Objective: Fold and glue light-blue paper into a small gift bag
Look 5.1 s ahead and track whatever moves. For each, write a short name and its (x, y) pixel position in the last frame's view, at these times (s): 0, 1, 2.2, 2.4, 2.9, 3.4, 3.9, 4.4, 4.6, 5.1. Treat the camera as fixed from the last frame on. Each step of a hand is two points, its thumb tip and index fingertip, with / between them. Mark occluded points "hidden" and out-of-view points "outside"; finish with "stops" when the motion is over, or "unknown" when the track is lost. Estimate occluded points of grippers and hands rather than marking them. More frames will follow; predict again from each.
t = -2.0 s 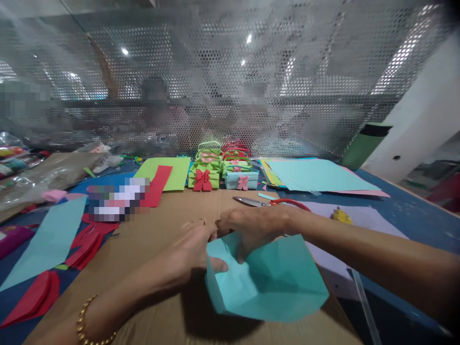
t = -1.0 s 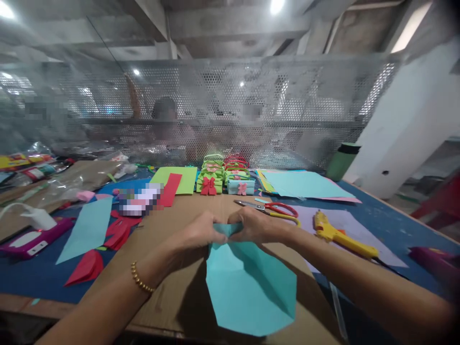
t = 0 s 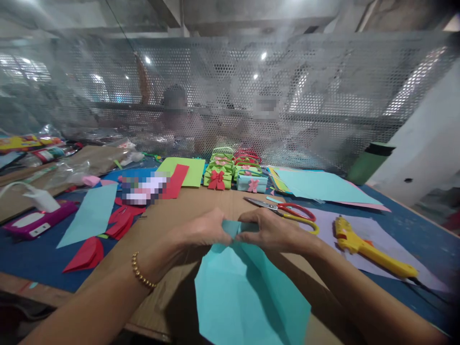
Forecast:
light-blue creased paper bag piece: (247, 288) (252, 289) (252, 290) (254, 289) (259, 287) (256, 290) (258, 287) (264, 290) (262, 289) (258, 285)
left hand: (237, 247)/(227, 242) (229, 247)/(225, 243) (229, 243)/(235, 244) (228, 243)/(235, 241) (230, 242)/(234, 242) (231, 242)/(237, 239) (231, 242)/(232, 239) (234, 242)/(232, 239) (234, 239)/(231, 237) (237, 238)/(229, 234)
right hand: (239, 238)/(247, 239) (244, 241)/(248, 240) (245, 240)/(245, 241) (246, 238)/(244, 239) (247, 235)/(245, 236) (246, 237)/(241, 235) (252, 244)/(242, 220) (257, 242)/(251, 236) (254, 240)/(256, 238) (252, 237)/(255, 238)

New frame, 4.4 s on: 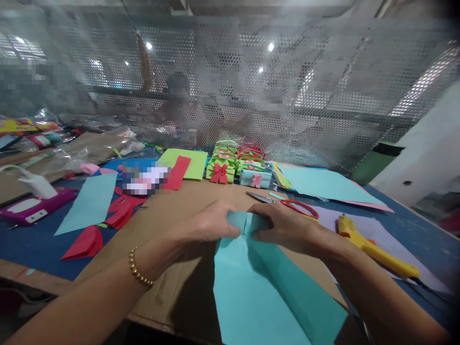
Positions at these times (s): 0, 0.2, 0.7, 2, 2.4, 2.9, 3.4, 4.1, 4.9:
light-blue creased paper bag piece: (267, 286) (265, 284) (262, 280) (258, 286) (258, 286) (257, 284) (261, 284) (264, 288) (271, 295)
right hand: (261, 237)/(255, 231) (258, 235)/(260, 234) (256, 232)/(259, 233) (242, 225)/(247, 223) (254, 233)/(257, 235) (249, 231)/(254, 235) (249, 230)/(240, 229) (250, 234)/(240, 232) (253, 235)/(244, 238)

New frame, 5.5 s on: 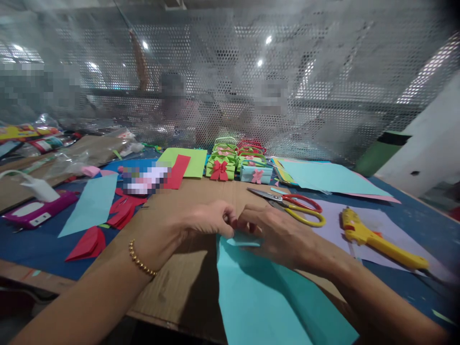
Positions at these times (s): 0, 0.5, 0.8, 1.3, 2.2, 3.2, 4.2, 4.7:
light-blue creased paper bag piece: (275, 295) (270, 294) (268, 297) (261, 297) (262, 294) (271, 290) (278, 304) (274, 305)
left hand: (228, 238)/(232, 230) (233, 242)/(244, 231) (243, 244)/(244, 242) (241, 244)/(243, 242) (229, 261)/(262, 227) (234, 247)/(243, 236) (242, 242)/(224, 240) (239, 242)/(226, 245)
right hand: (249, 243)/(240, 234) (267, 243)/(258, 243) (271, 240)/(261, 246) (269, 241)/(258, 243) (262, 241)/(260, 239) (263, 241)/(259, 242) (262, 243)/(257, 245) (259, 245)/(254, 244)

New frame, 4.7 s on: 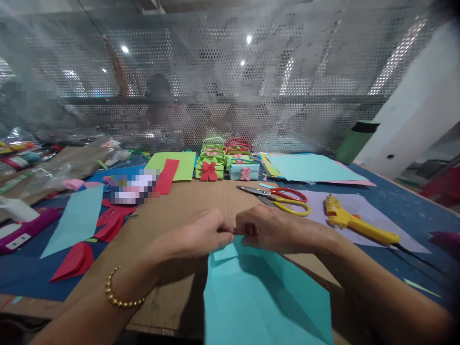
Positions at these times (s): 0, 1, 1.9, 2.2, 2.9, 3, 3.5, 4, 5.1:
light-blue creased paper bag piece: (264, 295) (260, 300) (262, 295) (263, 292) (272, 299) (277, 297) (271, 301) (271, 300) (254, 298)
left hand: (229, 239)/(217, 243) (231, 243)/(218, 248) (225, 263)/(244, 234) (224, 259)/(238, 252) (237, 243)/(221, 254) (233, 242)/(218, 251) (225, 243)/(210, 243) (224, 249)/(207, 244) (225, 248)/(209, 245)
right hand: (249, 240)/(244, 239) (252, 242)/(252, 244) (244, 240)/(251, 239) (245, 243)/(249, 242) (248, 243)/(249, 248) (248, 244)/(249, 248) (248, 246)/(248, 251) (246, 247)/(247, 249) (246, 242)/(244, 244)

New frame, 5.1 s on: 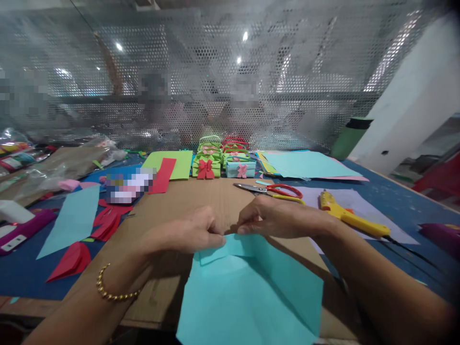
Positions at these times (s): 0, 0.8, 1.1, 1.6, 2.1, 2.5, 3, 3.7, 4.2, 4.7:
light-blue creased paper bag piece: (249, 290) (248, 293) (244, 294) (241, 299) (249, 301) (269, 296) (262, 303) (256, 299) (250, 299) (268, 305)
left hand: (221, 244)/(205, 241) (228, 242)/(206, 241) (227, 243)/(207, 243) (228, 245)/(209, 247) (226, 243)/(214, 247) (223, 252)/(208, 250) (221, 259)/(206, 259) (219, 257)/(200, 255) (218, 256)/(202, 254) (223, 263)/(208, 262)
right hand: (242, 237)/(240, 239) (245, 237)/(248, 245) (245, 245)/(247, 240) (241, 245)/(240, 246) (238, 247)/(238, 250) (245, 245)/(240, 250) (246, 265)/(236, 254) (254, 257)/(252, 253) (252, 254)/(257, 255) (238, 254)/(234, 259)

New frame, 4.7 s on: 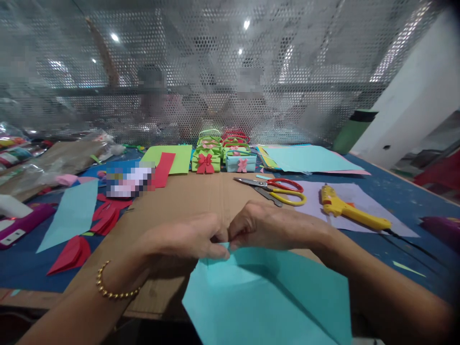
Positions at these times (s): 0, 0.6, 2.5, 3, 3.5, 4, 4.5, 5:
light-blue creased paper bag piece: (268, 297) (280, 296) (272, 281) (282, 282) (264, 283) (243, 282) (246, 291) (254, 299)
left hand: (223, 256)/(209, 255) (222, 258)/(202, 253) (213, 236)/(195, 239) (211, 244)/(203, 248) (225, 220)/(210, 233) (219, 234)/(197, 236) (219, 244)/(198, 244) (226, 256)/(206, 251)
right hand: (238, 248)/(235, 253) (244, 244)/(239, 252) (238, 230)/(233, 238) unknown

